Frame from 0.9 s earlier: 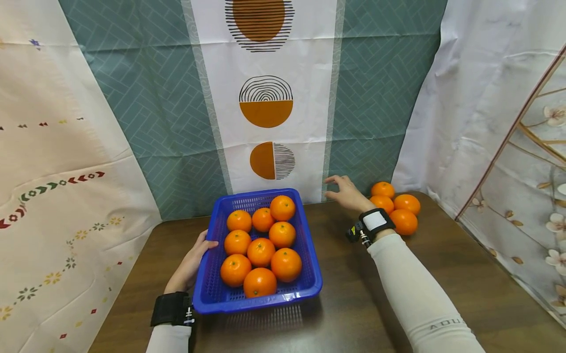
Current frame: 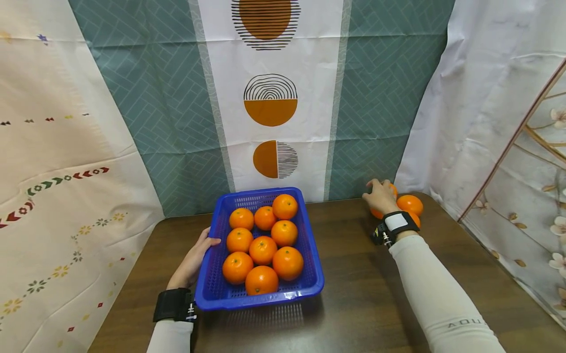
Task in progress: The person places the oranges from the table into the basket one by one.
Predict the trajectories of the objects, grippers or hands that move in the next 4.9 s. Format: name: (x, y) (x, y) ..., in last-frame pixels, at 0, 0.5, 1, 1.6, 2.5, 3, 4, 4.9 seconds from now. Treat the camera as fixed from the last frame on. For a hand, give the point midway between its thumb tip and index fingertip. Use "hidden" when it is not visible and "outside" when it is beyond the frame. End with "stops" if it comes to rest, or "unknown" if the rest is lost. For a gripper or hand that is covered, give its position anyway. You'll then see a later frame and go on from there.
orange: (380, 209) (379, 208) (369, 207) (368, 207) (343, 183) (320, 176) (269, 193) (258, 217)
right hand: (364, 191) (372, 200) (360, 207) (358, 207) (336, 180) (312, 174) (259, 195) (246, 221)

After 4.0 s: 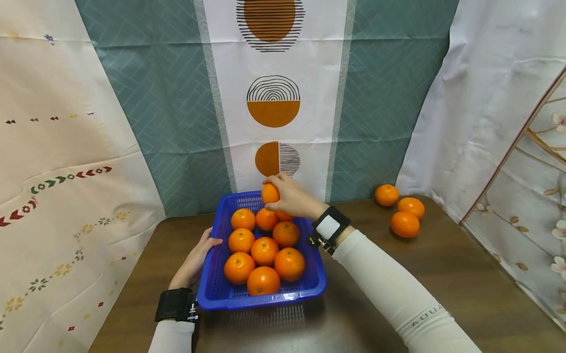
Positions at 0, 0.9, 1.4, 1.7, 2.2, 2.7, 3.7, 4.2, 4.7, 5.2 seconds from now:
orange: (272, 194) (259, 218) (260, 223) stops
right hand: (261, 196) (248, 221) (247, 226) (247, 225) (245, 221) (252, 205) (307, 187) (341, 186) (375, 186) (397, 197)

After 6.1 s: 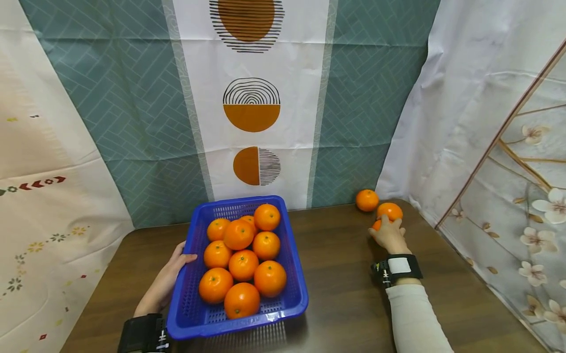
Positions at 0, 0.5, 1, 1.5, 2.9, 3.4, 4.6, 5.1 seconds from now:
orange: (383, 230) (384, 230) (382, 229) (369, 224) (336, 217) (320, 221) (270, 239) (266, 245)
right hand: (373, 225) (375, 226) (373, 224) (357, 217) (325, 211) (308, 218) (255, 242) (252, 250)

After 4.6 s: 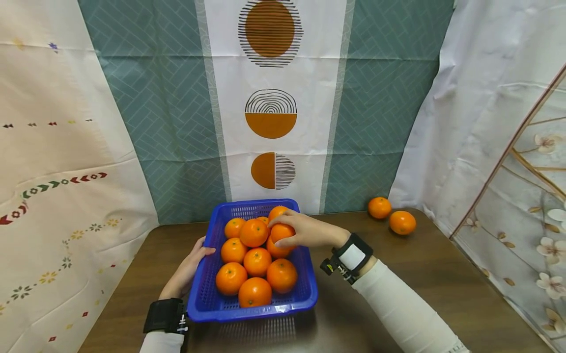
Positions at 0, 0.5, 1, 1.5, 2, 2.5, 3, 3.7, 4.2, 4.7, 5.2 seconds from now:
right hand: (269, 238) (266, 246) (267, 250) (272, 250) (271, 244) (283, 220) (311, 197) (345, 191) (376, 185) (391, 196) (395, 207)

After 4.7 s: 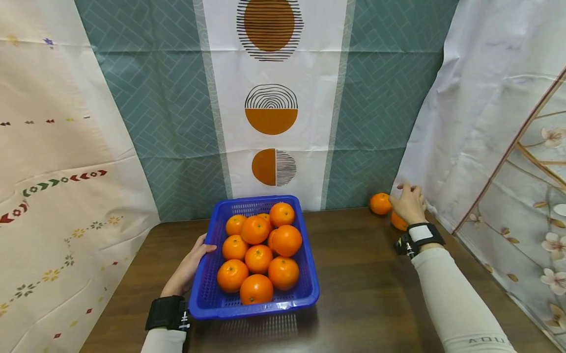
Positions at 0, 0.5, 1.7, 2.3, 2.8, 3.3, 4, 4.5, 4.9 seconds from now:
orange: (402, 219) (403, 218) (402, 217) (405, 216) (393, 194) (371, 189) (336, 182) (307, 185) (281, 197)
right hand: (393, 192) (397, 203) (397, 213) (399, 211) (388, 189) (365, 185) (327, 179) (295, 183) (270, 195)

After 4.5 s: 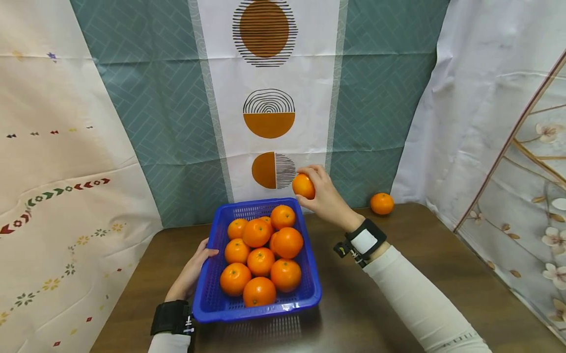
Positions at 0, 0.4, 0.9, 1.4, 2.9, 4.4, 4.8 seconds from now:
orange: (304, 186) (280, 199) (261, 208) (241, 221) (226, 231) (227, 228) (230, 228)
right hand: (294, 185) (269, 198) (250, 210) (229, 223) (211, 232) (216, 226) (215, 213)

